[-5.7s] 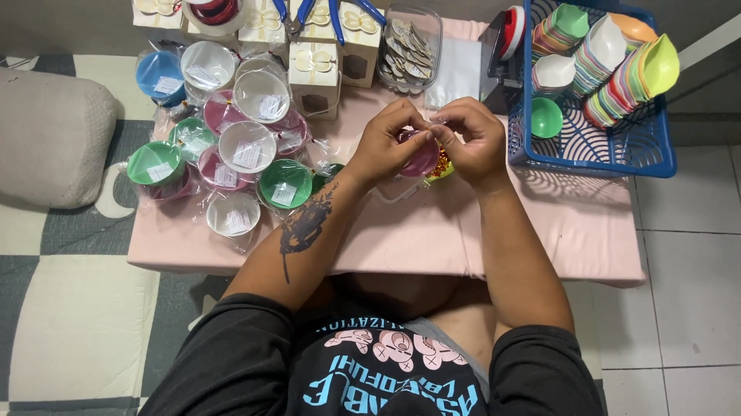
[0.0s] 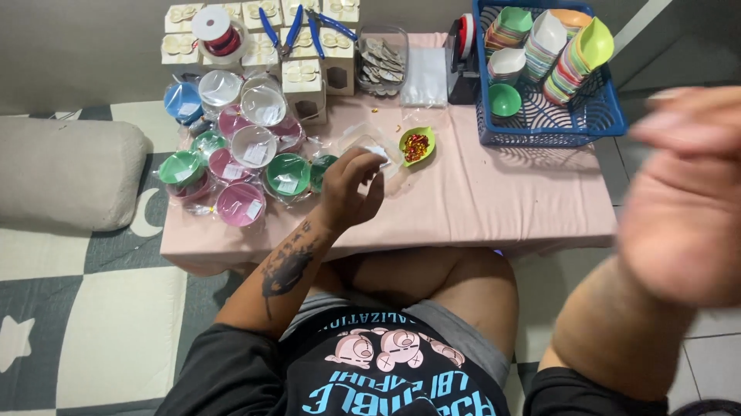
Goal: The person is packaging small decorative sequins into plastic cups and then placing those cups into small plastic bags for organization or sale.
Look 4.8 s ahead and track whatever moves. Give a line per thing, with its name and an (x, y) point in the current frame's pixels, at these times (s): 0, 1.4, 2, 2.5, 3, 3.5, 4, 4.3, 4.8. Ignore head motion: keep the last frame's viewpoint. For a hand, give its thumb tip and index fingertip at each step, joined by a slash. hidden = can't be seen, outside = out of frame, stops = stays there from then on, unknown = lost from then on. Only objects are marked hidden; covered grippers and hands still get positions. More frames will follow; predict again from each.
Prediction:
small clear plastic bag: hidden (421, 78) (421, 78) (412, 150) (406, 186) (407, 192) (406, 197) (406, 192) (409, 190)
left hand: (378, 172)/(381, 161) (399, 128)/(410, 118) (398, 127)/(409, 116) (422, 161)/(414, 121) (410, 186)/(408, 190) (408, 190)/(406, 190) (403, 194)/(402, 194) (402, 189)/(400, 191) (408, 188)/(406, 188)

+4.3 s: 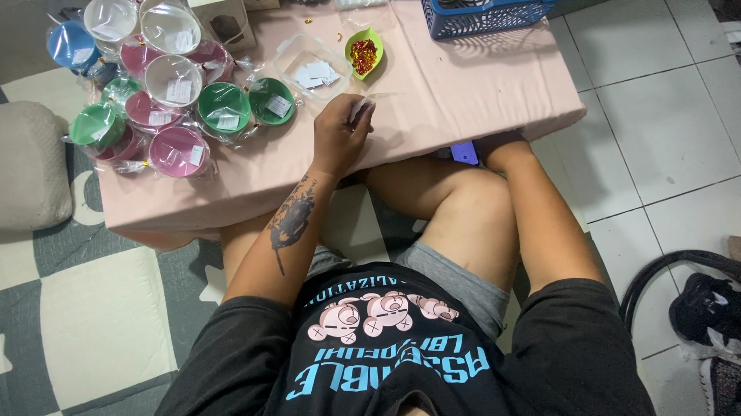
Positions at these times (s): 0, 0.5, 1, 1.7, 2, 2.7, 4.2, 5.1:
small clear plastic bag: (376, 109) (380, 106) (381, 103) (385, 103) (388, 100) (389, 94) (366, 28) outside
left hand: (372, 104)/(370, 106) (379, 101)/(376, 103) (382, 102)/(377, 101) (383, 105)/(368, 89) (393, 113)/(377, 91) (374, 91)/(373, 97) (345, 40)/(368, 55) outside
right hand: (490, 186)/(492, 182) (490, 164)/(491, 161) (478, 168)/(484, 167) (403, 105)/(403, 106) (403, 92)/(407, 102) (413, 107)/(409, 100) (385, 90)/(381, 39) (349, 45)/(327, 12)

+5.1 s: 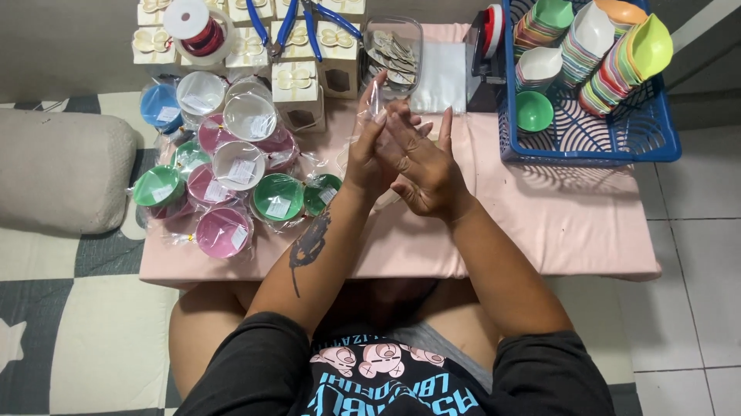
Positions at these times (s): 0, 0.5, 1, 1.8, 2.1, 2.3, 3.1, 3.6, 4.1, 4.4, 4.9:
green plastic cup: (533, 111) (533, 111) (533, 111) (533, 111) (533, 111) (533, 111) (533, 111) (535, 136) (553, 100) (507, 124) (449, 157)
small clear plastic bag: (382, 125) (389, 146) (394, 152) (394, 151) (395, 153) (397, 152) (397, 149) (397, 148) (389, 140) (380, 130) (379, 129)
left hand: (384, 118)/(381, 72) (378, 123)/(373, 88) (383, 126)/(380, 90) (383, 126)/(381, 91) (385, 127)/(382, 91) (386, 127)/(383, 92) (392, 132)/(388, 93) (393, 132)/(388, 94) (370, 121)/(369, 89) (352, 115)/(357, 88) (363, 119)/(363, 86)
right hand: (391, 180)/(376, 144) (541, 98)/(545, 87) (550, 121)/(544, 118) (540, 128)/(537, 122) (538, 133)/(536, 123) (538, 134)/(537, 127) (537, 134)/(540, 129) (538, 134)/(542, 133) (563, 101)/(562, 89) (510, 124)/(502, 110) (453, 149)/(449, 154)

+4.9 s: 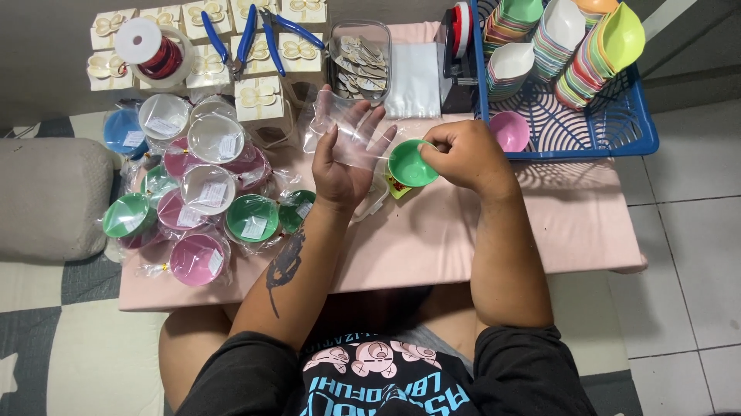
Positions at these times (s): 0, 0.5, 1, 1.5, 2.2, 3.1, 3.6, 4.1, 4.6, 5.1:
green plastic cup: (413, 163) (404, 154) (399, 132) (385, 133) (381, 127) (352, 125) (346, 119) (299, 113) (299, 111) (319, 111)
small clear plastic bag: (350, 134) (341, 119) (362, 121) (369, 129) (380, 124) (354, 122) (347, 120) (306, 114) (306, 115) (322, 113)
left hand: (332, 125)/(330, 91) (347, 128)/(329, 82) (371, 125)/(364, 91) (389, 135)/(368, 93) (398, 138)/(368, 87) (357, 150)/(320, 84) (375, 139)/(326, 94) (350, 123)/(269, 107) (348, 122)/(273, 103) (363, 126)/(290, 99)
right hand: (429, 150)/(425, 155) (424, 143)/(422, 150) (422, 119)/(413, 117) (410, 119)/(403, 111) (424, 111)/(409, 111) (401, 143)/(404, 102) (406, 124)/(404, 81) (375, 153)/(373, 147) (368, 188)/(366, 173) (377, 180)/(378, 165)

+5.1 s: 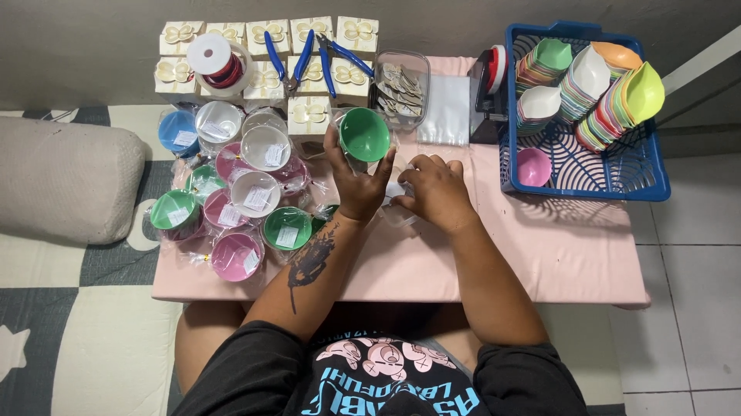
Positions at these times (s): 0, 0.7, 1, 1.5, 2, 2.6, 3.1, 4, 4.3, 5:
green plastic cup: (364, 134) (361, 126) (357, 124) (371, 126) (389, 135) (392, 136) (398, 137) (405, 163) stops
small clear plastic bag: (364, 135) (361, 129) (357, 126) (371, 128) (390, 134) (394, 135) (402, 137) (419, 158) stops
small white paper label: hidden (410, 173) (435, 148) (424, 149) (428, 143) (421, 144) (414, 142) hidden hidden hidden
left hand: (398, 150)/(336, 120) (380, 153)/(375, 129) (368, 140)/(368, 115) (385, 148)/(379, 117) (404, 159)/(369, 113) (408, 159)/(372, 114) (413, 161)/(378, 116) (425, 175)/(415, 127) (420, 162)/(409, 132) (408, 164)/(410, 130)
right hand: (401, 199)/(403, 185) (419, 173)/(417, 168) (444, 151)/(444, 149) (433, 151)/(438, 147) (440, 142)/(448, 141) (442, 143)/(441, 143) (435, 146)/(430, 131) (441, 150)/(429, 164) (440, 147)/(434, 150) (422, 150)/(423, 149)

